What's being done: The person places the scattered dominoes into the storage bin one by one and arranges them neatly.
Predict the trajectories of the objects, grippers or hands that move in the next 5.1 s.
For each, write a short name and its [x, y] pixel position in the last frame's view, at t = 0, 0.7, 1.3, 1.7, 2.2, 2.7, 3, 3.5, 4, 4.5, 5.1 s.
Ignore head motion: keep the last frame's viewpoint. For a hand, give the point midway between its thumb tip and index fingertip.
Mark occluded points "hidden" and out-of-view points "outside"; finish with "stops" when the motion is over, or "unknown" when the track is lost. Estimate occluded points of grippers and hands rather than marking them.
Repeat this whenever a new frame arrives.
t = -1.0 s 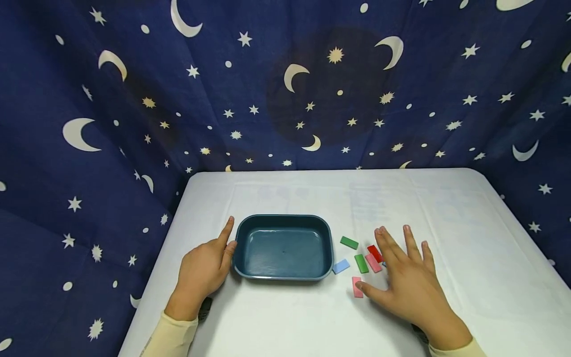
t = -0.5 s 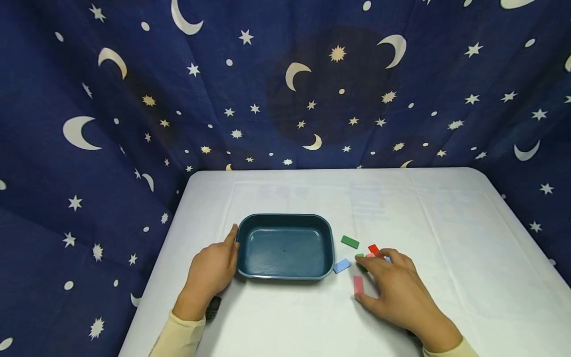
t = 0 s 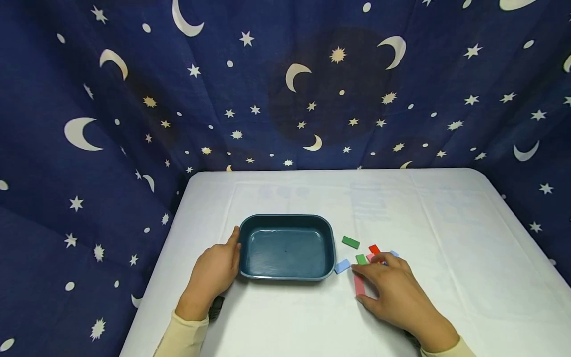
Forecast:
pink domino: [360, 285] [358, 285] [351, 276] [332, 258] [285, 239] [259, 240] [255, 244] stops
right hand: [365, 285] [364, 288] [359, 276] [340, 256] [293, 242] [265, 242] [266, 247] [263, 246] [264, 245] [267, 240] [326, 248]

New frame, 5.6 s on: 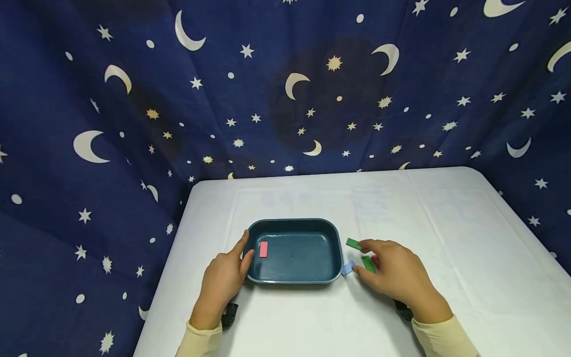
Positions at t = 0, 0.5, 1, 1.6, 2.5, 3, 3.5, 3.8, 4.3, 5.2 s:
dark teal storage bin: [294, 252] [294, 252] [293, 253] [293, 251] [295, 251] [303, 252] [309, 255] stops
light blue domino: [348, 268] [348, 268] [349, 268] [349, 267] [359, 259] [355, 231] [303, 231] [286, 241] [285, 249] [283, 252]
left hand: [260, 243] [260, 243] [259, 243] [259, 242] [261, 241] [268, 243] [276, 245] stops
right hand: [367, 259] [360, 267] [359, 269] [357, 266] [368, 256] [364, 231] [312, 230] [294, 239] [293, 249] [293, 253]

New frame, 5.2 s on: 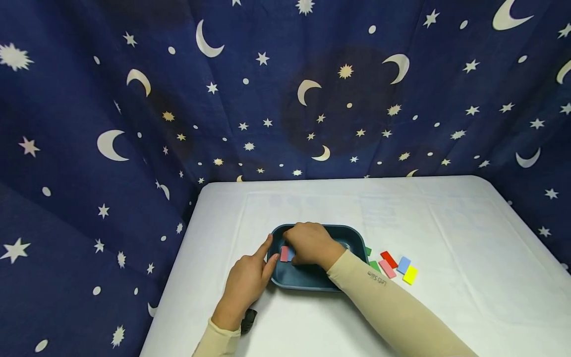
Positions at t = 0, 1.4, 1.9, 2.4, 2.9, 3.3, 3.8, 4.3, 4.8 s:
right hand: [301, 256] [332, 230] [386, 239] [383, 244] [382, 248] [374, 247] [368, 247] [369, 247] [376, 241]

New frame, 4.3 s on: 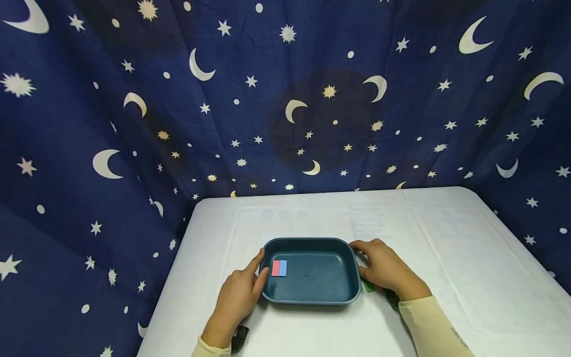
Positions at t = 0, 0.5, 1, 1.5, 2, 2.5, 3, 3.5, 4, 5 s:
dark green domino: [359, 262] [359, 253] [353, 230] [297, 238] [289, 260] [290, 266] stops
right hand: [359, 257] [366, 251] [362, 226] [304, 238] [294, 258] [296, 267] [294, 268] [293, 267] [342, 241] [377, 268]

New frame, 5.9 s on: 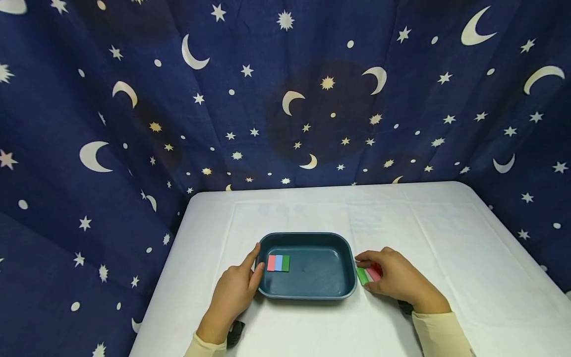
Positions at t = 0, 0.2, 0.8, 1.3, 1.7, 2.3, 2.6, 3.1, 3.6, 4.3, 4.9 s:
green domino: [362, 276] [363, 276] [363, 276] [362, 268] [350, 235] [287, 244] [290, 256] [292, 263] stops
right hand: [371, 273] [371, 274] [369, 273] [372, 264] [357, 233] [296, 244] [296, 255] [299, 263] [297, 264] [300, 251] [366, 249]

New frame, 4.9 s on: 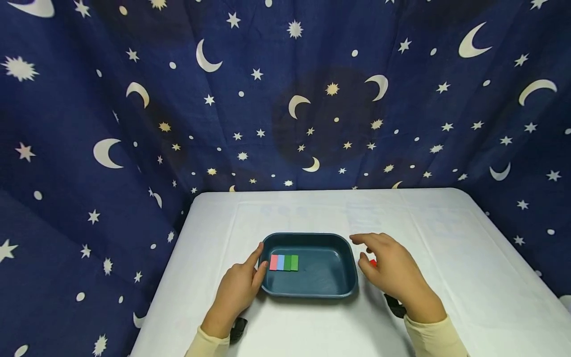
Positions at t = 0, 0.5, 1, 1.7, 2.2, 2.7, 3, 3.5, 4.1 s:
pink domino: [374, 275] [374, 275] [374, 275] [374, 276] [374, 276] [373, 276] [372, 276] [370, 275] [368, 262]
right hand: [367, 247] [383, 259] [386, 262] [384, 273] [383, 274] [382, 274] [381, 273] [380, 273] [376, 262]

